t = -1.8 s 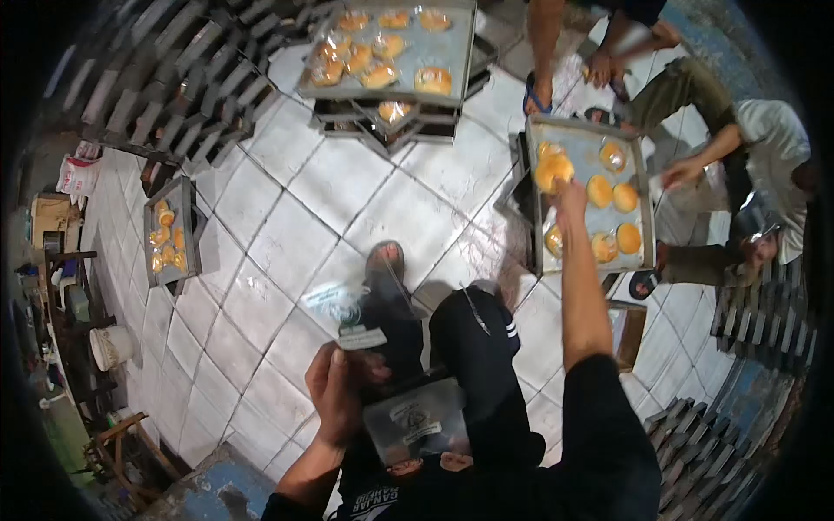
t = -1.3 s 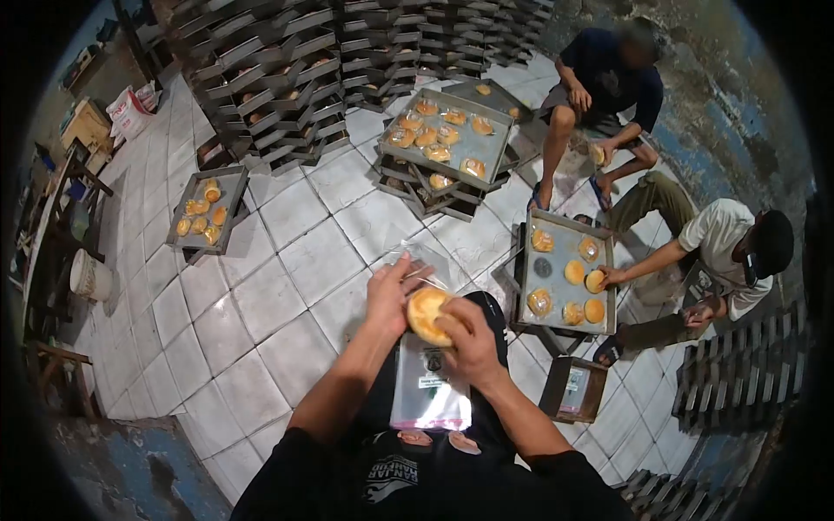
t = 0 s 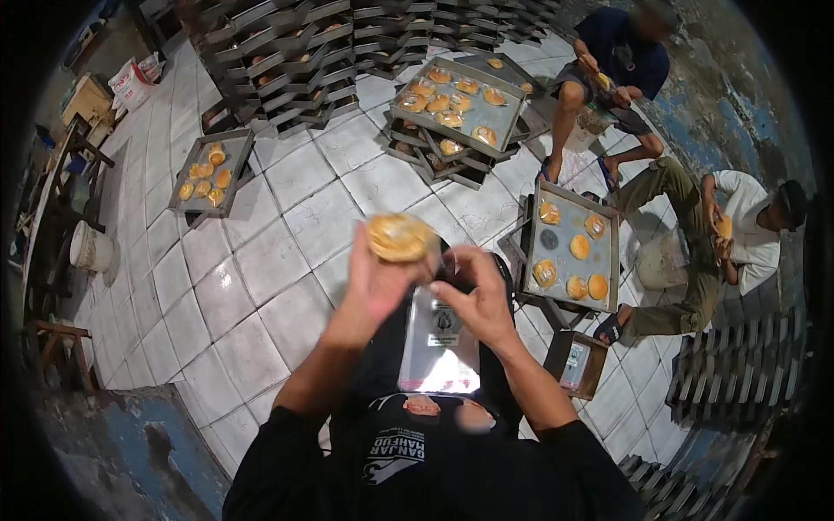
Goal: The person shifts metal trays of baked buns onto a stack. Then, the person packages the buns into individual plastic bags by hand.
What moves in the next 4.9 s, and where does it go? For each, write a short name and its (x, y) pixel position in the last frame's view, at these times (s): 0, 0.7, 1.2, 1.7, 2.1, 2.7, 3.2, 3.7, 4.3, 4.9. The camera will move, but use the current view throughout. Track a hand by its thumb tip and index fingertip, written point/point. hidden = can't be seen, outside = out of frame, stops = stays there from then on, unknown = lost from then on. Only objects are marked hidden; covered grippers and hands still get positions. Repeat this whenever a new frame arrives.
round golden bun: (399, 238) (429, 265) (414, 267) (546, 232) (548, 240) stops
clear printed plastic bag: (403, 242) (429, 263) (414, 268) (545, 232) (548, 240) stops
round golden bun: (597, 287) (597, 287) (597, 287) (597, 287) (597, 287) (595, 291) (594, 250) (468, 265) (409, 215) (387, 229)
clear printed plastic bag: hidden hidden hidden (424, 339) (410, 330) (420, 234) (399, 247) (415, 217) (410, 217) (394, 234)
left hand: (370, 223)/(410, 218) (401, 224)/(414, 230) (383, 262)/(390, 275) (437, 297)/(438, 266) (455, 330)/(459, 326) (434, 227)/(427, 228) (433, 222)/(435, 235) (433, 214)/(445, 223) (395, 222)/(416, 208) (357, 218)/(403, 211)
right hand: (445, 304)/(455, 291) (448, 236)/(452, 246) (450, 278)/(453, 295) (549, 257)/(568, 248) (505, 341)/(505, 327) (605, 286)/(604, 298) (597, 251)/(598, 252) (479, 283)/(485, 270) (427, 272)/(418, 235) (431, 306)/(436, 288)

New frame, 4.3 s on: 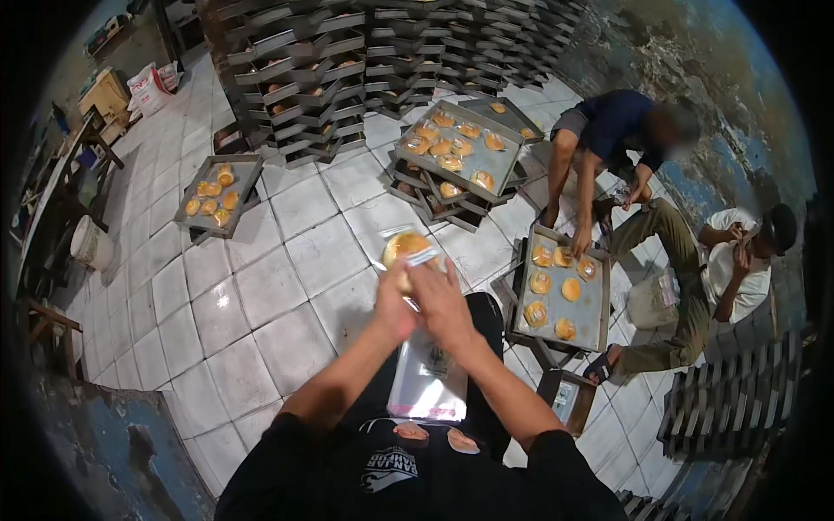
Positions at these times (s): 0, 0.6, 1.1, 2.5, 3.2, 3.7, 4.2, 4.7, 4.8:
round golden bun: (407, 253) (385, 264) (424, 305) (580, 286) stops
clear printed plastic bag: (408, 255) (391, 270) (426, 301) (580, 286) stops
clear printed plastic bag: hidden hidden hidden (451, 349) (439, 258) stops
left hand: (394, 257)/(414, 246) (360, 251)/(402, 248) (396, 261)/(408, 268) (432, 366)/(438, 357) (428, 272)/(433, 279) stops
right hand: (421, 305)/(414, 271) (422, 334)/(428, 319) (439, 276)/(446, 279) (484, 377)/(484, 364) (479, 409)/(480, 407) (478, 379)/(481, 377) (470, 399)/(475, 400) (464, 393)/(468, 392) (464, 394)/(468, 394)

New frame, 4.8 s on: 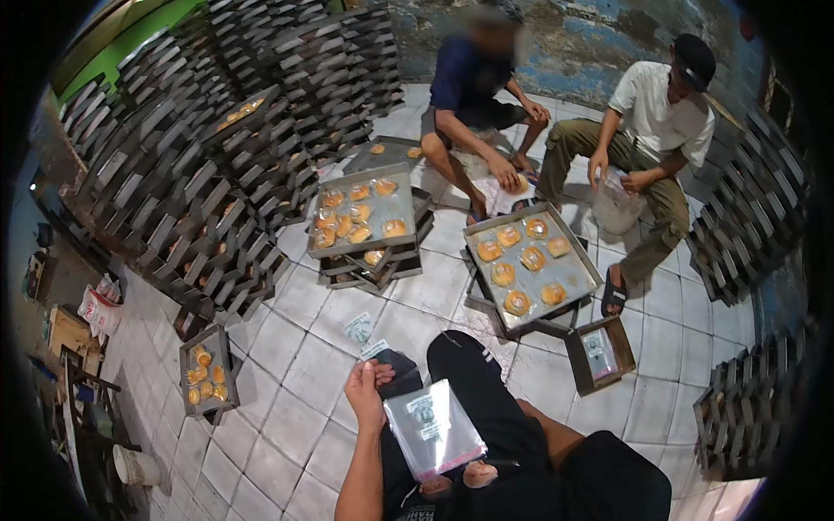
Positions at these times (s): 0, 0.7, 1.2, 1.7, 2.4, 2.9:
clear printed plastic bag: (369, 340) (369, 343) (373, 339) (363, 327) (354, 365) (336, 357)
round golden bun: hidden hidden (524, 291) (484, 274) (358, 386) (335, 356)
left hand: (367, 363)/(377, 362) (368, 361)/(377, 362) (373, 346)/(378, 354) (362, 343)/(371, 348) (344, 367)/(361, 359) (326, 361)/(340, 343)
right hand: (499, 414)/(504, 410) (510, 401)/(511, 401) (532, 290)/(537, 294) (482, 277)/(490, 273) (380, 409)/(361, 384) (365, 382)/(348, 364)

